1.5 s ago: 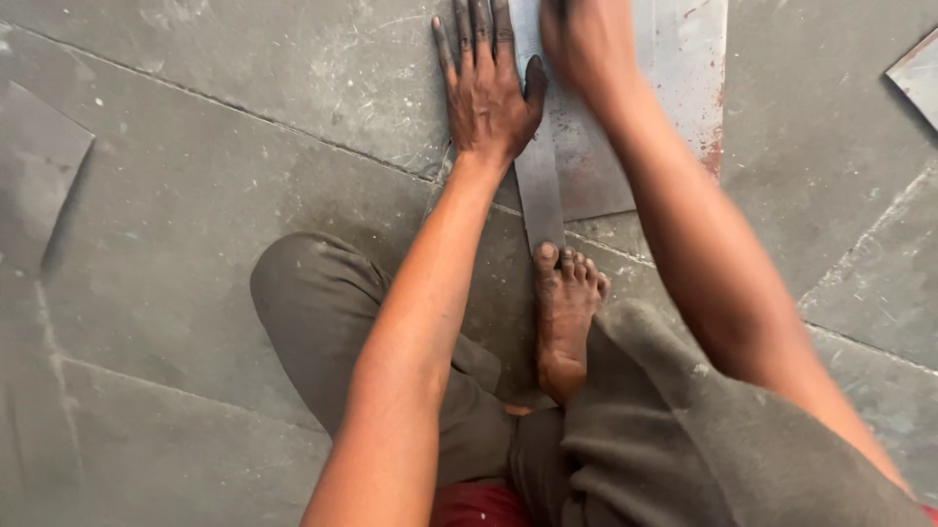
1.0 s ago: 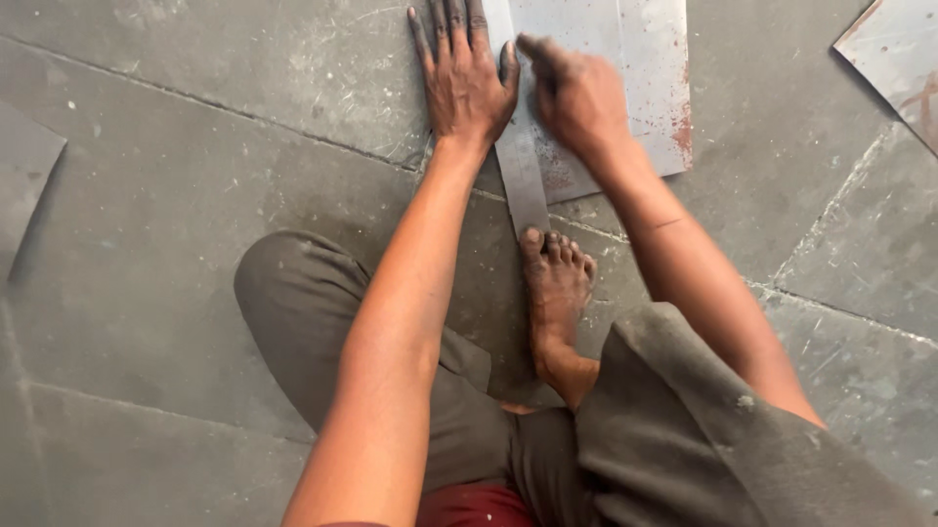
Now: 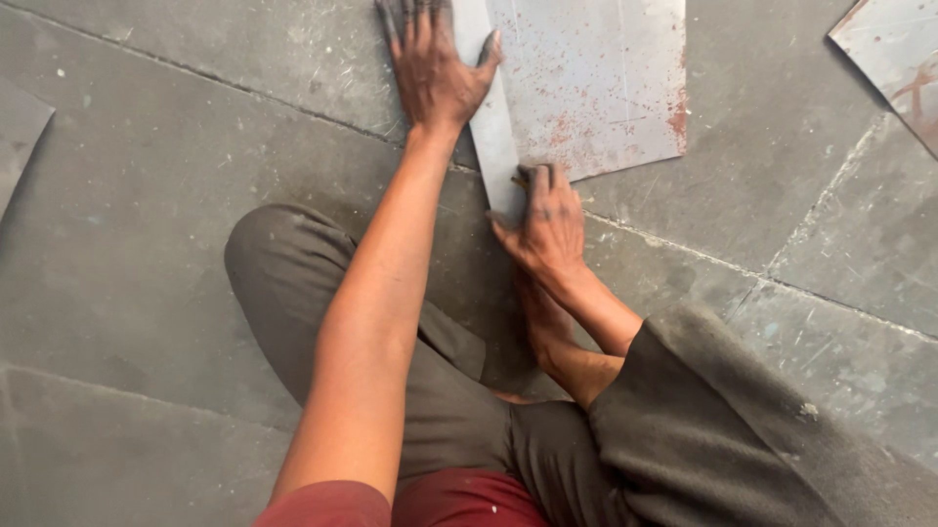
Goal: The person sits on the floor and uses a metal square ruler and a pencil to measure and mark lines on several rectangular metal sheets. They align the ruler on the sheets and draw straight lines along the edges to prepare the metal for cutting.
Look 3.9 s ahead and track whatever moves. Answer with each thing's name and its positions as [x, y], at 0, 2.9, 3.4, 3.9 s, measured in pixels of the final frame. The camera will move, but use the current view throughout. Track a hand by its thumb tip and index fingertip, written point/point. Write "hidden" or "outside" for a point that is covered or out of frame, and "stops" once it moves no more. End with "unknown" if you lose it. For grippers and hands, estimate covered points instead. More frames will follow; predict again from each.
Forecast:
short yellow pencil: [519, 180] hidden [526, 124] [567, 174]
left hand: [497, 34]/outside [470, 31]/outside [473, 28]/outside [474, 38]/outside

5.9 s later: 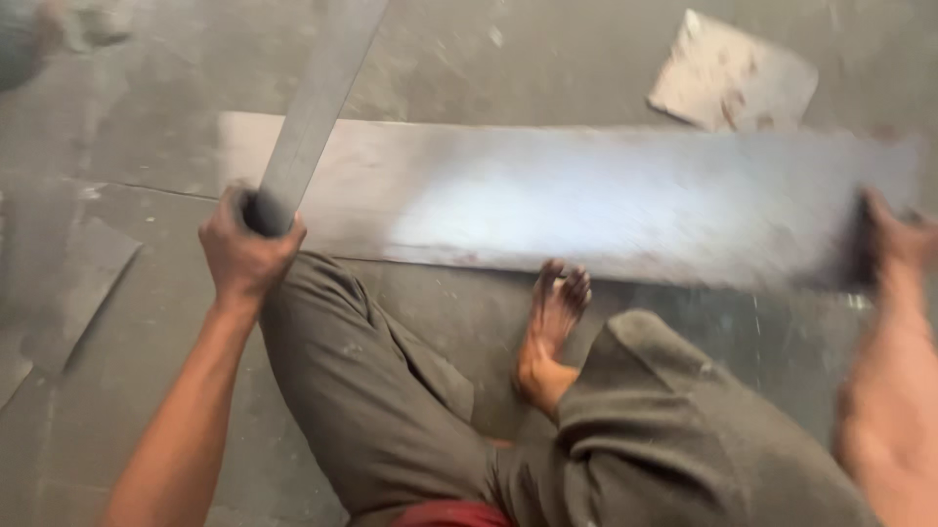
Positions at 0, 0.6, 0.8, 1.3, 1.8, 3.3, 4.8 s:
L-shaped metal square ruler: [322, 95] [463, 165] [459, 160] [468, 157] [465, 160] stops
short yellow pencil: hidden [708, 178] [688, 192] [680, 210] [681, 192] [571, 159] [565, 157]
long rust-speckled metal sheet: [564, 202] [378, 195] stops
left hand: [291, 215]/[256, 209] [415, 183]/[377, 158] [410, 185]/[380, 156] [422, 175]/[397, 149] stops
right hand: [838, 167]/[894, 186] [696, 182]/[699, 165] [705, 185]/[708, 180] [681, 217]/[689, 204] [673, 192]/[679, 182] [566, 162]/[569, 152] [565, 160]/[567, 156]

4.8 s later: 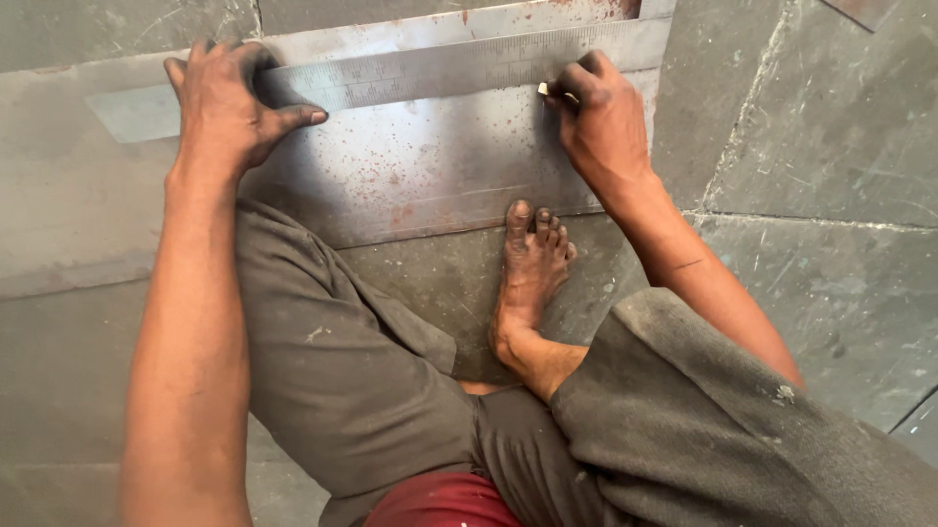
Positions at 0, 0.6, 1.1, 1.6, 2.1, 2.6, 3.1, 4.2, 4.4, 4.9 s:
L-shaped metal square ruler: [388, 76] [398, 82] [389, 81] [393, 83] [390, 81] [386, 76] [386, 77] [326, 90] [324, 89] [316, 89]
short yellow pencil: [558, 94] [548, 165] [625, 94] [613, 87] [651, 122] [627, 92] [619, 92] [648, 100] [651, 98] [625, 94]
left hand: [319, 123]/[274, 77] [325, 124]/[279, 67] [318, 128]/[276, 84] [319, 129]/[279, 91] [318, 129]/[276, 87] [309, 130]/[267, 87] [309, 132]/[275, 88] [258, 136]/[203, 89] [254, 133]/[198, 86] [241, 136]/[198, 97]
right hand: [557, 97]/[561, 92] [544, 165]/[547, 154] [617, 97]/[624, 82] [619, 89]/[622, 87] [643, 126]/[645, 114] [618, 95]/[626, 82] [631, 101]/[621, 92] [650, 111]/[652, 91] [652, 110]/[654, 93] [621, 102]/[625, 85]

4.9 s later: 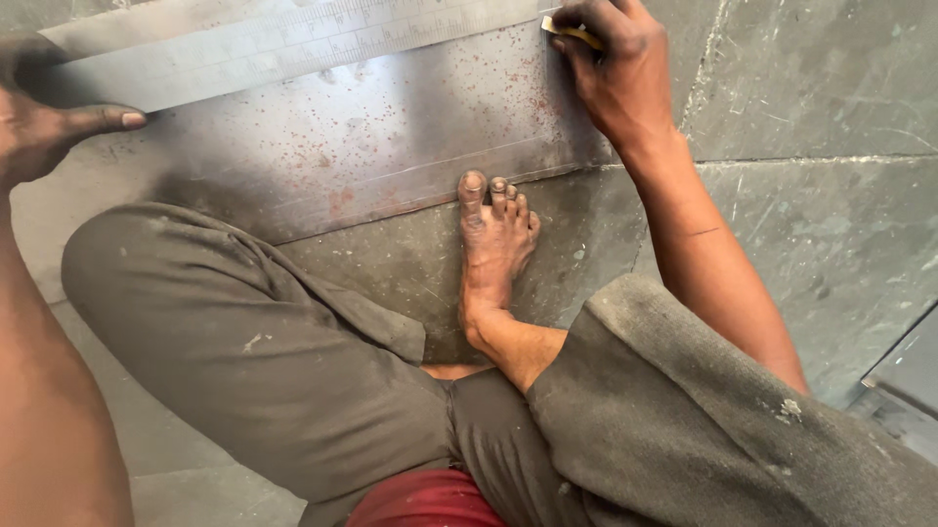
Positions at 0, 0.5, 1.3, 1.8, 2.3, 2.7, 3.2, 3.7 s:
L-shaped metal square ruler: [227, 60] [219, 50] [166, 81] [171, 80] [190, 88] [184, 91] [183, 91] [161, 93]
short yellow pencil: [569, 32] [553, 9] [525, 49] [522, 40] [421, 71] [412, 71] [402, 57] [375, 88]
left hand: [145, 123]/[87, 82] [126, 115]/[60, 88] [74, 148]/outside [89, 142]/[11, 106] [95, 137]/[40, 155] [101, 134]/[44, 147] [92, 130]/[60, 132] [71, 141]/[1, 121]
right hand: [565, 43]/[566, 21] [569, 41]/[560, 31] [529, 60]/[523, 34] [501, 42]/[505, 17] [420, 80]/[413, 60] [412, 79]/[403, 59] [412, 65]/[410, 57] [372, 94]/[362, 78]

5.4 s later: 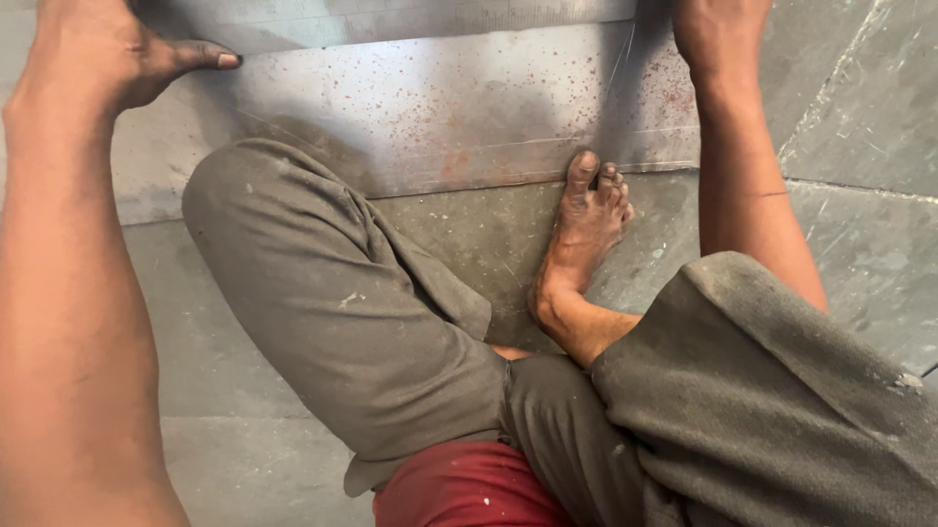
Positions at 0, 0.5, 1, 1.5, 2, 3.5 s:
L-shaped metal square ruler: [322, 21] [322, 17] [322, 13] [345, 56] [429, 83] [447, 80]
short yellow pencil: hidden [518, 50] [490, 132] hidden hidden [686, 105]
long rust-speckled metal sheet: [300, 81] [300, 81] [300, 81] [317, 113] [401, 133] [401, 133]

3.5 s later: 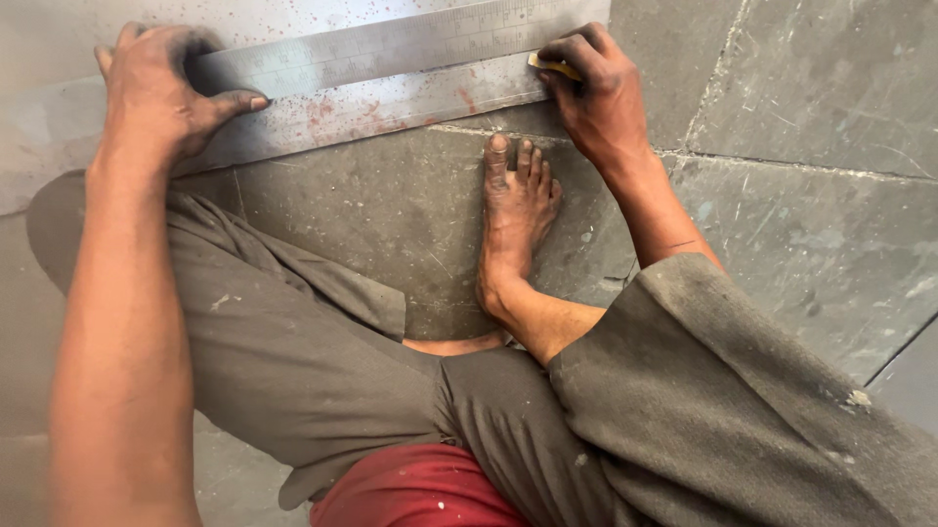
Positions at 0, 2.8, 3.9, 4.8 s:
L-shaped metal square ruler: [334, 60] [328, 63] [317, 134] [313, 129]
short yellow pencil: [554, 66] hidden [648, 141] hidden
left hand: [258, 109]/[218, 66] [255, 101]/[206, 39] [266, 118]/[211, 122] [269, 110]/[223, 122]
right hand: [543, 71]/[548, 54] [500, 117]/[501, 111] [653, 153]/[658, 140] unknown

